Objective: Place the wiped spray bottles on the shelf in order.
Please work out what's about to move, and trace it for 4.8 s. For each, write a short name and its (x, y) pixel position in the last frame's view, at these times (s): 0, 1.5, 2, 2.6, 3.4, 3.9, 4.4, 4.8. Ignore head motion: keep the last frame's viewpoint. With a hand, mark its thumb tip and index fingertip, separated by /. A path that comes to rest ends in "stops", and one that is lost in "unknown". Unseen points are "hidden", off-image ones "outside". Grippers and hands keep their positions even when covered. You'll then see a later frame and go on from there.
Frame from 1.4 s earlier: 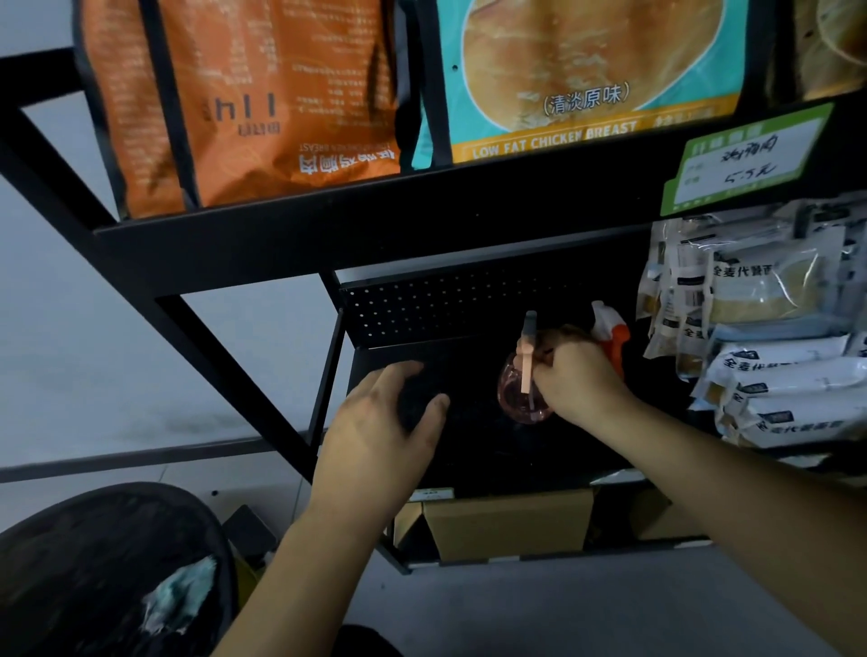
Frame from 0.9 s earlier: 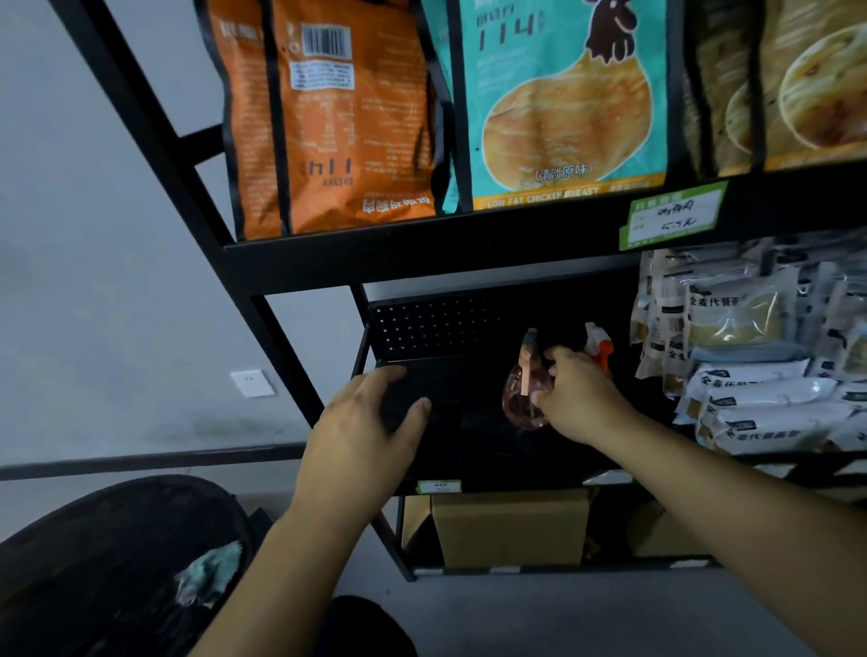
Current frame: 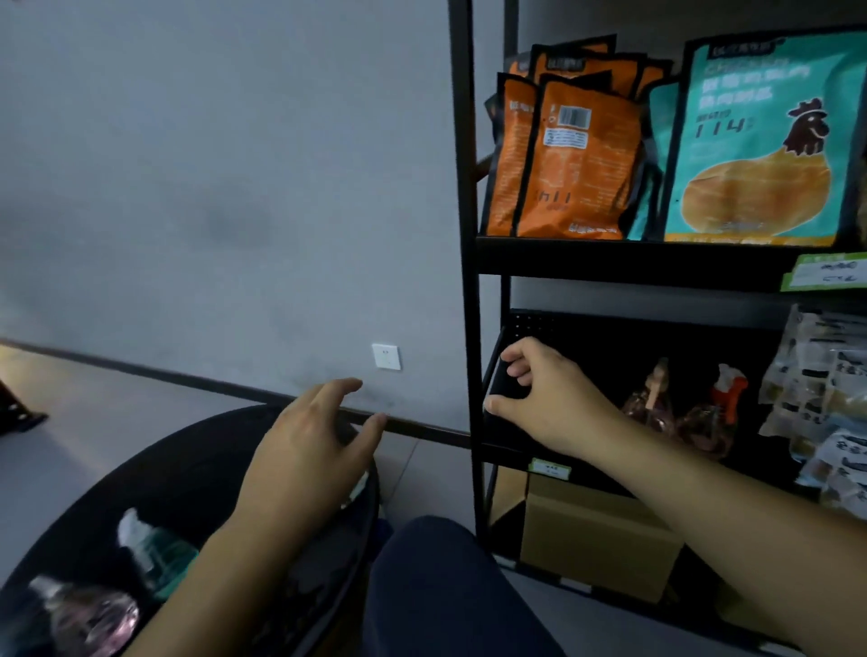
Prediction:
green spray bottle with white trigger: (163, 558) (163, 558) (163, 558) (156, 562) (192, 502) (340, 446) (523, 433) (579, 417)
left hand: (384, 411)/(358, 372) (45, 557)/(19, 551) (58, 544)/(42, 542) (51, 549)/(36, 548) (85, 526)/(67, 512) (222, 454)/(199, 427) (403, 417)/(380, 384) (487, 409)/(468, 375)
right hand: (486, 399)/(502, 353) (159, 526)/(167, 500) (136, 550)/(144, 517) (138, 547)/(134, 536) (167, 475)/(174, 468) (326, 412)/(329, 407) (519, 396)/(521, 385) (574, 383)/(579, 378)

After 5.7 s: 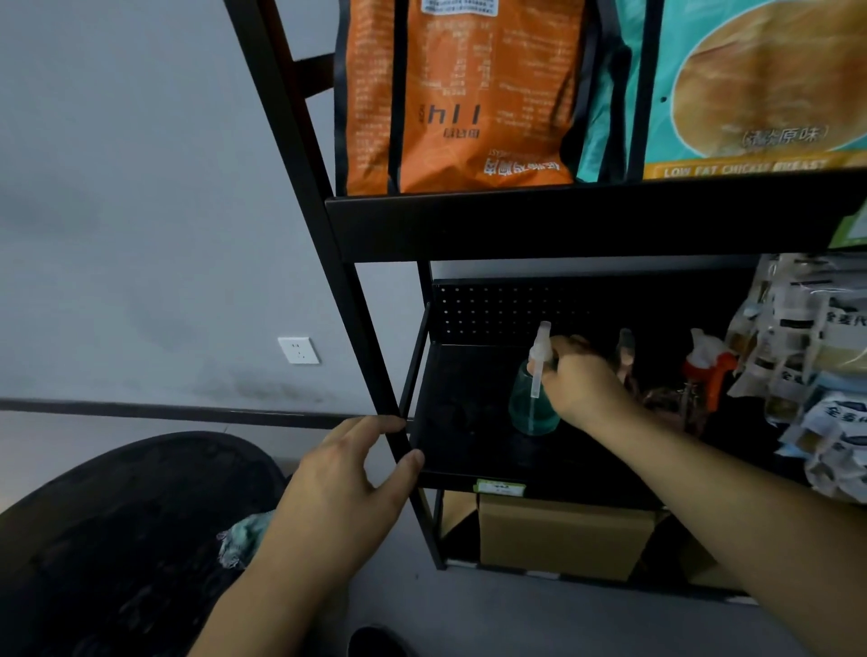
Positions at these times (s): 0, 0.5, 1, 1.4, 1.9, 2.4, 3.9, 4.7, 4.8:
pink spray bottle with peach trigger: outside outside outside outside outside outside outside (374, 495) (422, 476)
left hand: (421, 447)/(408, 411) (404, 459)/(384, 406) (116, 645)/(101, 545) outside outside outside outside (355, 439)/(352, 461) (402, 426)/(402, 444)
right hand: (550, 365)/(549, 364) (553, 375)/(561, 334) (327, 530)/(350, 429) outside/(84, 597) outside outside outside (451, 451)/(465, 393) (493, 443)/(507, 387)

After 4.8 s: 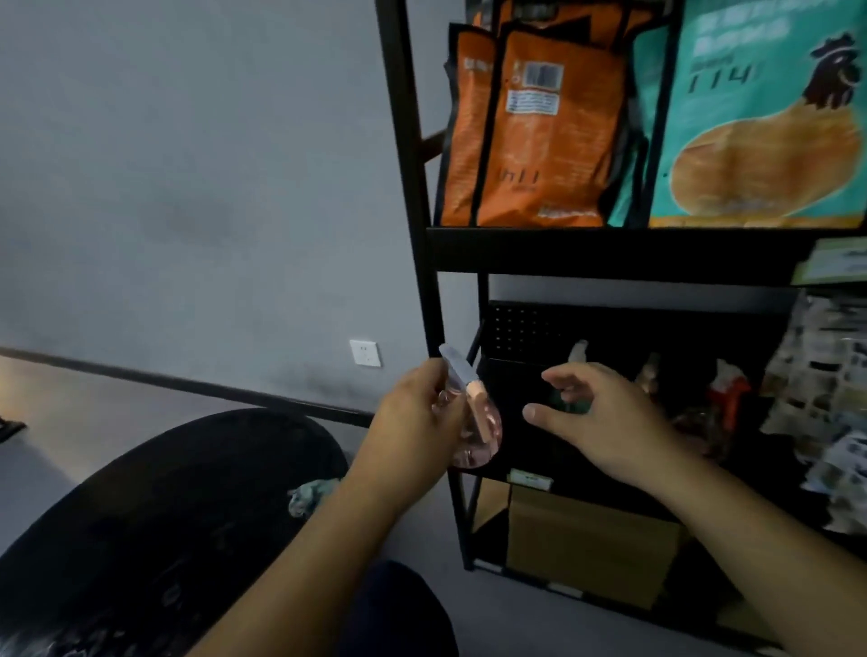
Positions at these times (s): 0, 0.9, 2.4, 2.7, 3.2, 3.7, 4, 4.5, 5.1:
green spray bottle with white trigger: (574, 386) (574, 386) (569, 395) (567, 395) (551, 397) stops
pink spray bottle with peach trigger: (471, 420) (518, 402) (507, 393) stops
left hand: (460, 387)/(459, 397) (505, 378)/(509, 384) (519, 399)/(494, 370) (521, 401)/(493, 379) (519, 396)/(495, 374) (520, 402)/(490, 374) (520, 401)/(491, 374) (517, 401)/(489, 373) (518, 417)/(499, 391)
right hand: (525, 411)/(541, 376) (576, 428)/(592, 398) (563, 402)/(586, 370) (560, 402)/(583, 372) (546, 406)/(564, 375) (546, 406)/(561, 370) (550, 406)/(563, 370) (547, 405)/(564, 374) (549, 424)/(574, 386)

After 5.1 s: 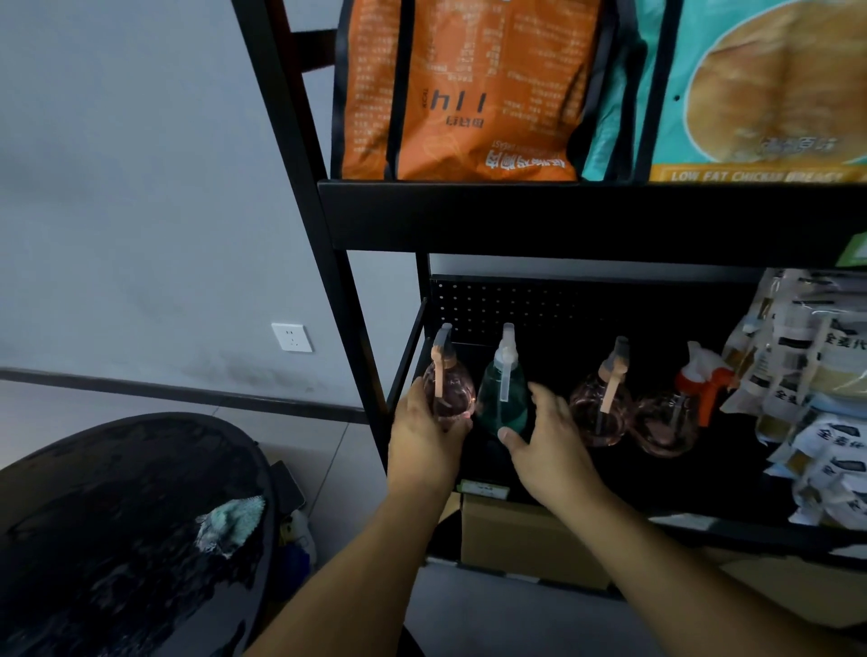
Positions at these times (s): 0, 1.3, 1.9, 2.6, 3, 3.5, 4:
pink spray bottle with peach trigger: (604, 402) (604, 402) (613, 401) (587, 397) (578, 393) stops
spray bottle with red trigger: (673, 413) (673, 413) (673, 412) (644, 407) (635, 404) (627, 403) (625, 402)
left hand: (467, 420)/(444, 390) (619, 457)/(568, 403) (630, 428)/(589, 369) (601, 423)/(562, 375) (589, 420)/(553, 375) (582, 416)/(546, 373) (582, 418)/(546, 373)
right hand: (504, 428)/(532, 379) (707, 457)/(753, 417) (668, 435)/(699, 404) (642, 429)/(668, 402) (630, 427)/(656, 392) stops

